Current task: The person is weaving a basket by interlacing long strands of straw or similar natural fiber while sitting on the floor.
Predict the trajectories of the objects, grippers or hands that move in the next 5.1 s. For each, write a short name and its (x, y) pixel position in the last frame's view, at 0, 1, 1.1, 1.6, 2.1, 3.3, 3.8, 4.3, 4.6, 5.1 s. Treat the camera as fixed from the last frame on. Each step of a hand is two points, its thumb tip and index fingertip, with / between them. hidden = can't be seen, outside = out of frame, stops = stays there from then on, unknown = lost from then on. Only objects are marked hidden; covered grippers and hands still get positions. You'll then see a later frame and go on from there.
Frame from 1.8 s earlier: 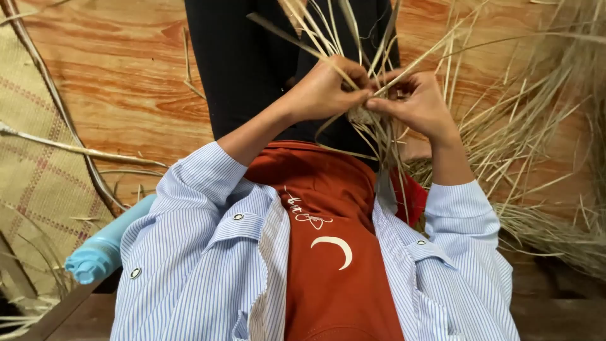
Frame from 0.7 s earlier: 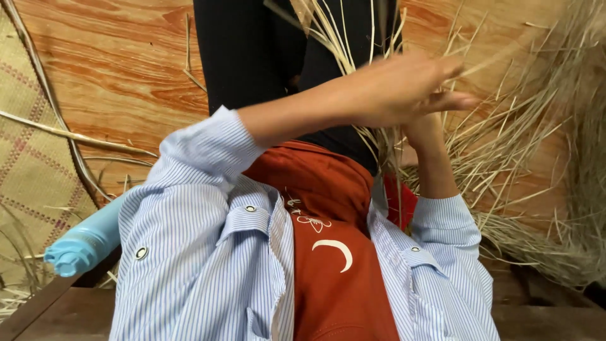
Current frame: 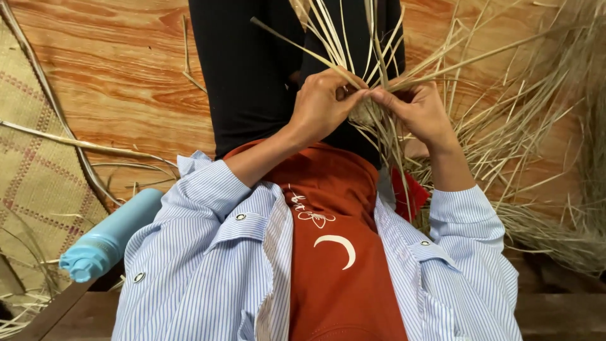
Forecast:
small unfinished straw basket with long strands: (369, 107) (378, 114) (378, 115) (386, 117) (384, 117) (369, 118) (369, 118) (372, 119) (375, 122) (383, 125)
left hand: (364, 95)/(364, 91) (372, 116)/(370, 122) (372, 126)/(378, 122) (381, 113)/(380, 112) (378, 106)/(380, 100) (362, 102)/(363, 91) (369, 101)/(365, 103) (355, 98)/(358, 96) (376, 101)/(366, 93) (377, 91)/(370, 88)
right hand: (371, 95)/(375, 100) (377, 107)/(382, 108) (376, 101)/(378, 101) (379, 103)/(379, 101) (383, 103)/(383, 106) (375, 109)/(375, 104) (374, 112)/(374, 100) (374, 113)/(373, 104) (380, 108)/(381, 107) (382, 106)/(384, 108)

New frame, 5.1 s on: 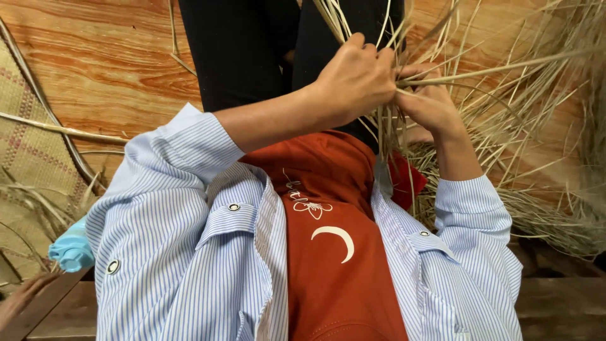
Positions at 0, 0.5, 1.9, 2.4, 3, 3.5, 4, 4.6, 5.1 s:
small unfinished straw basket with long strands: (383, 110) (378, 98) (398, 95) (399, 99) (383, 96) (389, 95) (375, 95) (371, 95) (372, 100)
left hand: (378, 72)/(371, 69) (370, 99)/(370, 102) (401, 82)/(413, 57) (415, 85)/(428, 77) (375, 85)/(372, 82) (386, 102)/(390, 98) (368, 60)/(375, 57) (374, 61)/(366, 42) (372, 94)/(368, 78)
right hand: (383, 89)/(385, 92) (371, 91)/(376, 85) (399, 96)/(396, 82) (400, 86)/(396, 76) (379, 87)/(382, 82) (383, 87)/(387, 83) (381, 93)/(379, 88) (378, 91)/(378, 89) (375, 92)/(379, 84)

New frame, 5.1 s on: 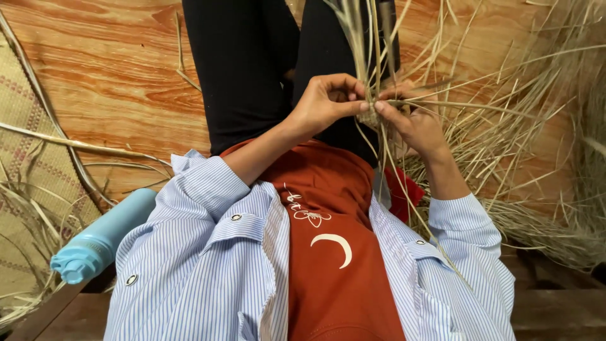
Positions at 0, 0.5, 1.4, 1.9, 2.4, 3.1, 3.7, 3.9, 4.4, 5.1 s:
small unfinished straw basket with long strands: (370, 114) (370, 111) (375, 114) (377, 115) (381, 120) (374, 109) (381, 108) (377, 110) (367, 116) (374, 111)
left hand: (370, 108)/(366, 93) (366, 101)/(364, 89) (365, 123)/(356, 111) (363, 128)/(360, 125) (432, 95)/(407, 113) (373, 98)/(369, 92) (386, 120)/(389, 122) (369, 93)/(374, 98) (360, 106)/(360, 92) (361, 116)/(363, 123)
right hand: (373, 106)/(377, 99) (370, 105)/(374, 99) (371, 107)/(378, 103) (371, 111)/(380, 96) (400, 89)/(388, 107) (377, 98)/(382, 99) (377, 98)/(378, 94) (377, 102)/(379, 101) (374, 114)/(371, 108) (369, 109)/(373, 103)

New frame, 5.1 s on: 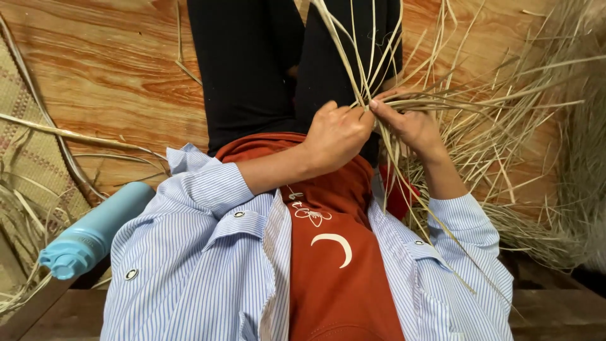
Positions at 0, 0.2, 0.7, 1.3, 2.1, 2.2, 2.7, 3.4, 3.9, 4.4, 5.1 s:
small unfinished straw basket with long strands: (373, 114) (377, 120) (398, 110) (407, 113) (380, 135) (367, 107) (373, 106) (373, 108) (386, 108) (377, 99) (382, 112)
left hand: (361, 118)/(363, 125) (369, 134)/(368, 131) (375, 104)/(380, 92) (386, 125)/(384, 113) (492, 123)/(510, 122) (502, 84)/(544, 55) (367, 91)/(369, 86) (373, 82)/(372, 76) (380, 93)/(381, 100) (365, 259)/(359, 256) (374, 116)/(378, 112)
right hand: (368, 111)/(372, 106) (368, 117)/(373, 109) (402, 102)/(410, 99) (416, 108)/(415, 98) (377, 103)/(378, 103) (375, 99)/(379, 104) (385, 93)/(383, 89) (381, 96)/(383, 99) (389, 99)/(384, 93) (386, 85)/(386, 85) (379, 101)/(381, 95)

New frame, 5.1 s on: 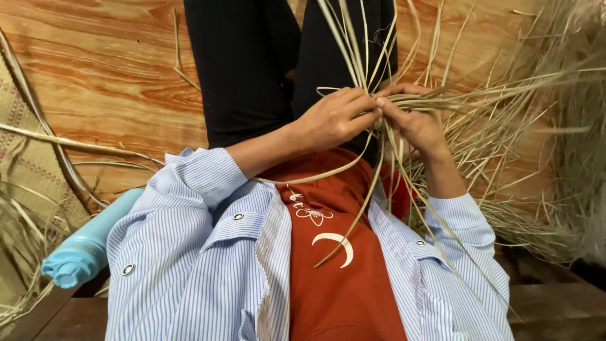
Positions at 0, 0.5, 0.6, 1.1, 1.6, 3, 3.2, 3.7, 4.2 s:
small unfinished straw basket with long strands: (380, 114) (362, 120) (362, 118) (369, 111) (373, 114) (366, 20) (362, 94) (351, 116) (345, 117)
left hand: (372, 118)/(375, 113) (363, 105)/(365, 104) (352, 109)/(354, 104) (358, 123)/(364, 130) (318, 117)/(332, 98) (363, 56)/(359, 47) (359, 93)/(360, 98) (356, 112)/(358, 115) (330, 106)/(335, 98)
right hand: (377, 103)/(379, 97) (369, 119)/(371, 110) (370, 114)/(374, 109) (367, 104)/(378, 99) (374, 119)/(406, 88) (391, 121)/(408, 69) (418, 195)/(437, 148) (357, 121)/(369, 81) (347, 118)/(357, 107)

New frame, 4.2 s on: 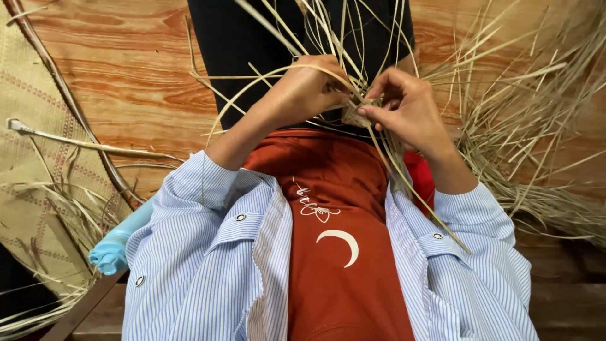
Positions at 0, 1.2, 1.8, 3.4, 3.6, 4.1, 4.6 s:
small unfinished straw basket with long strands: (359, 111) (372, 120) (363, 108) (368, 102) (356, 106) (356, 103) (364, 102)
left hand: (342, 100)/(347, 93) (370, 105)/(373, 114) (357, 96)/(352, 98) (368, 98)/(366, 105) (362, 112)/(365, 116) (399, 203)/(417, 219) (363, 125)/(372, 117)
right hand: (361, 112)/(371, 100) (362, 113)/(362, 120) (371, 105)/(378, 101) (373, 105)/(369, 104) (372, 107)/(367, 107) (373, 97)/(375, 100) (376, 101)/(375, 103)

